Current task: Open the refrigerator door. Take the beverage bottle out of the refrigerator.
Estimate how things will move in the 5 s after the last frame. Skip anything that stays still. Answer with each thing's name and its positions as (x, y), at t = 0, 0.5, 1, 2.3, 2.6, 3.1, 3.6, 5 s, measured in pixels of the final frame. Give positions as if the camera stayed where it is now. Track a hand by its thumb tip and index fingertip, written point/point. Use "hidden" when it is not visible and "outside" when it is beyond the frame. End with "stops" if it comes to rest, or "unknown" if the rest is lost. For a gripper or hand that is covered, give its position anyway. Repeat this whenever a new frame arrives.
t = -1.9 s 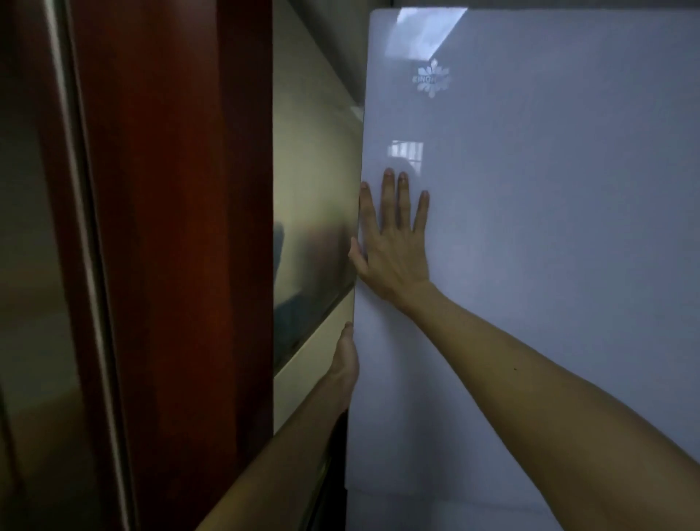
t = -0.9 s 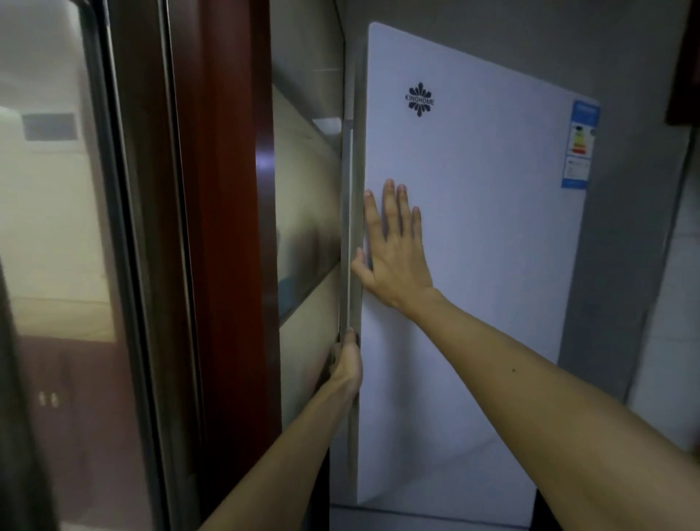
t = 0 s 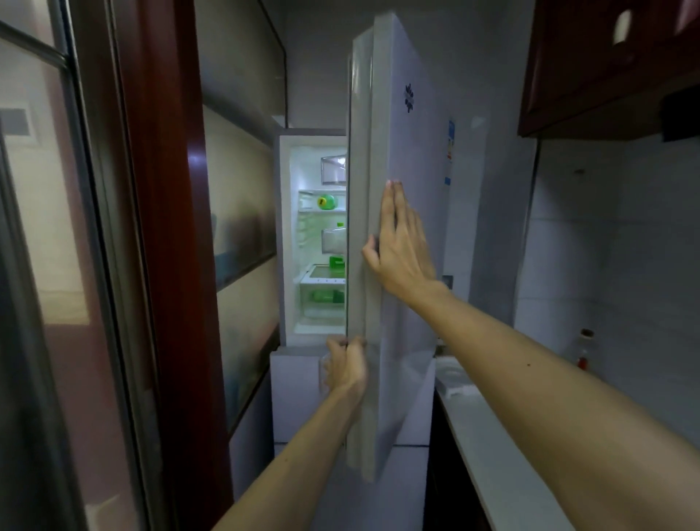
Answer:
white upper refrigerator door: (407, 257) (468, 270) (505, 255) (512, 259) (512, 255) (517, 259) (532, 259) (532, 259)
left hand: (359, 341)/(356, 342) (475, 365)/(439, 356) (588, 369)/(554, 352) (663, 382)/(615, 344) (623, 365)/(598, 351) (462, 338)/(458, 341) (333, 306)/(320, 314) (313, 296)/(304, 284)
right hand: (374, 237)/(393, 185) (517, 242)/(538, 180) (579, 246)/(629, 185) (625, 247)/(689, 192) (633, 246)/(688, 195) (590, 277)/(605, 269) (436, 314)/(450, 317) (370, 296)/(376, 289)

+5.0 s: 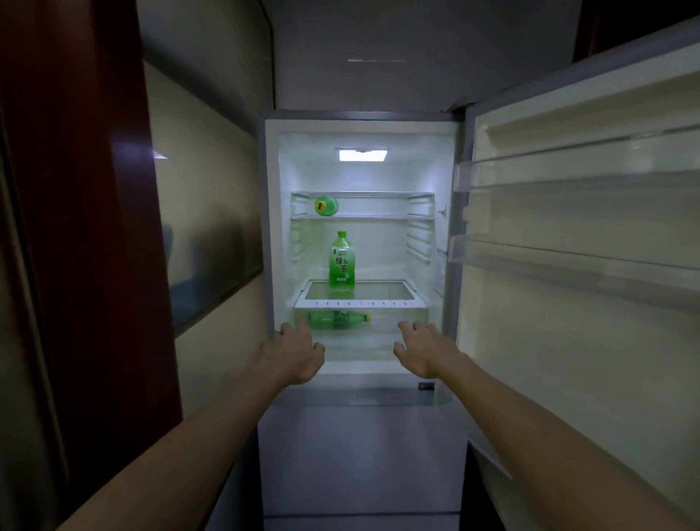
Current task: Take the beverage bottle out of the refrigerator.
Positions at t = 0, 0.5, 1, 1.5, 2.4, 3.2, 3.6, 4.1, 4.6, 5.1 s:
large green tea bottle: (342, 264) (342, 264) (342, 264) (342, 264) (338, 259) (333, 264) (339, 268) (345, 281) (344, 315) (323, 365)
green bottle cap: (342, 234) (342, 234) (342, 234) (342, 234) (343, 227) (334, 228) (339, 228) (345, 231) (339, 250) (317, 267)
left hand: (316, 342)/(303, 322) (320, 307)/(311, 293) (320, 289)/(313, 282) (330, 270)/(323, 266) (321, 267)/(328, 276) (323, 271)/(337, 274) (322, 278)/(336, 283) (324, 293)/(342, 301) (318, 327)/(342, 341) (279, 384)/(310, 410)
right hand: (397, 340)/(402, 326) (378, 314)/(383, 301) (365, 285)/(369, 273) (355, 259)/(363, 246) (333, 250)/(345, 236) (325, 256)/(339, 239) (328, 258)/(345, 239) (333, 269)/(352, 243) (327, 305)/(349, 265) (293, 356)/(330, 292)

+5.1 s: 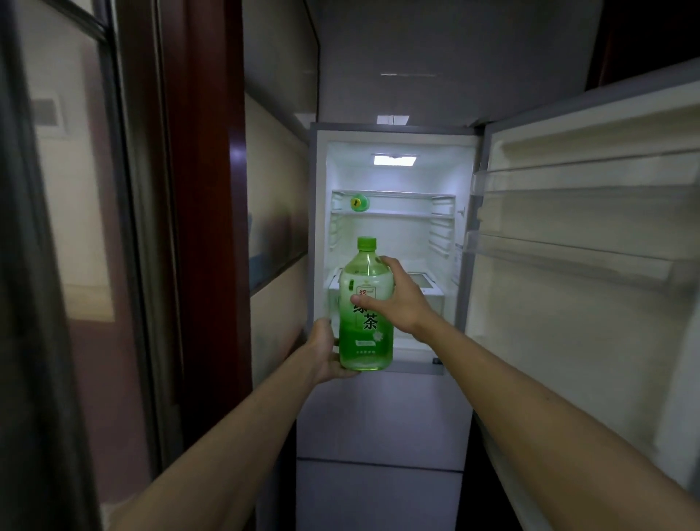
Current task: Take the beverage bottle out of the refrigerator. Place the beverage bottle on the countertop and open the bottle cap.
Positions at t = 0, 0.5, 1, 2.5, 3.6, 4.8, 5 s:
large green tea bottle: (366, 312) (365, 375) outside hidden hidden hidden hidden
green bottle cap: (366, 244) (367, 266) (551, 337) hidden hidden hidden hidden
left hand: (335, 324)/(356, 342) (322, 388)/(359, 416) (450, 524)/outside unknown
right hand: (350, 299)/(374, 262) (339, 364)/(379, 292) outside/(551, 390) unknown

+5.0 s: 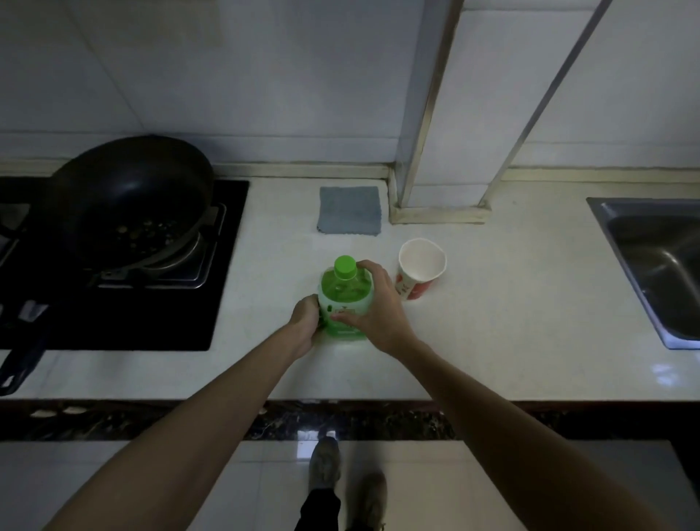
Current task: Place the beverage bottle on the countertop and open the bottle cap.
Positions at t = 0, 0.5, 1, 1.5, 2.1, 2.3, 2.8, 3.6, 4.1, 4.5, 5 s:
green bottle cap: (345, 266) (352, 270) (356, 272) hidden hidden hidden hidden (354, 274) (349, 274) (359, 267) (373, 259)
left hand: (321, 304)/(341, 305) (325, 300)/(341, 302) (351, 335)/(338, 272) (357, 331)/(345, 286) (358, 334)/(347, 286) (358, 335)/(346, 289) (357, 336)/(347, 286) stops
right hand: (331, 317)/(356, 265) (330, 318)/(358, 267) (340, 301)/(369, 254) (329, 259)/(364, 282) (342, 274)/(356, 268) (361, 287)/(338, 261) (339, 265)/(355, 260) (335, 293)/(327, 252) (338, 275)/(348, 262) (363, 283)/(337, 270) (368, 268)/(371, 253)

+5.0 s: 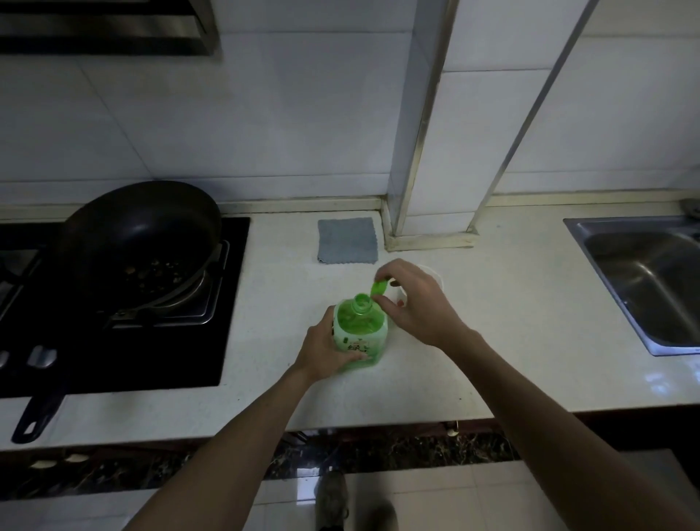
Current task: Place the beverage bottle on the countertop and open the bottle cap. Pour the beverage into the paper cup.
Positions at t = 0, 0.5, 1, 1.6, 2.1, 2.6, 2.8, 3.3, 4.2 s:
large green tea bottle: (360, 334) (359, 332) (359, 332) (364, 331) (362, 329) (365, 329) (364, 326) (356, 273) (345, 257)
green bottle cap: (380, 288) (420, 334) (474, 350) (477, 361) (471, 365) stops
left hand: (368, 358)/(353, 311) (368, 360)/(353, 310) (370, 360)/(355, 314) (378, 356)/(357, 315) (375, 358)/(352, 314) (377, 356)/(351, 311) (376, 355)/(352, 311) (366, 305)/(343, 259) (336, 282)/(358, 225)
right hand: (376, 296)/(377, 282) (415, 342)/(422, 336) (469, 357)/(480, 341) (480, 370)/(480, 351) (449, 343)/(473, 304) (404, 318)/(419, 278) (402, 315)/(420, 281) (415, 308)/(434, 274) (415, 309)/(430, 264)

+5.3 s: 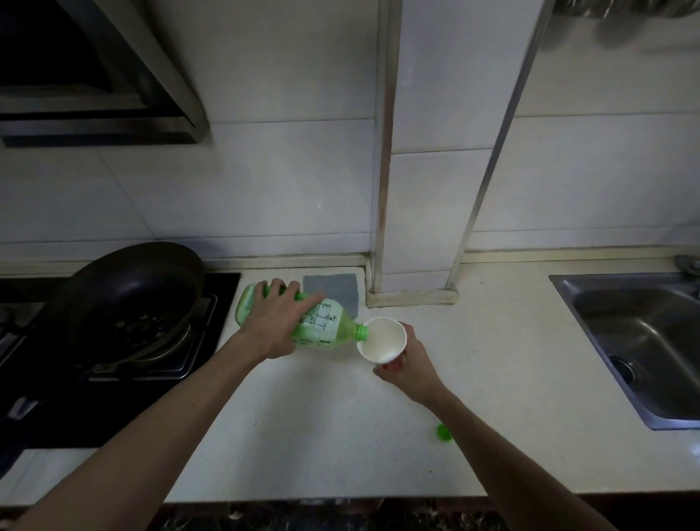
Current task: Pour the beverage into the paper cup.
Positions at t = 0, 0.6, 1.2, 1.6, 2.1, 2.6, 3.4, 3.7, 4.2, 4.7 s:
large green tea bottle: (300, 317) (296, 313) (299, 308) (300, 304) (290, 319) (307, 356) (312, 375) stops
white and red paper cup: (383, 345) (381, 350) (382, 353) (385, 353) (393, 347) (404, 345) (388, 337) (383, 334) (381, 329) (380, 327)
left hand: (291, 339)/(324, 290) (288, 334)/(322, 287) (287, 328)/(324, 283) (287, 325)/(327, 279) (286, 338)/(307, 287) (310, 388)/(300, 331) (319, 404)/(306, 346) stops
right hand: (371, 373)/(388, 327) (370, 377)/(388, 332) (372, 381)/(389, 336) (374, 380)/(392, 335) (379, 376)/(398, 332) (388, 368)/(410, 331) (373, 359)/(396, 327) (368, 354)/(391, 322) (365, 348)/(389, 317) (363, 349)/(389, 316)

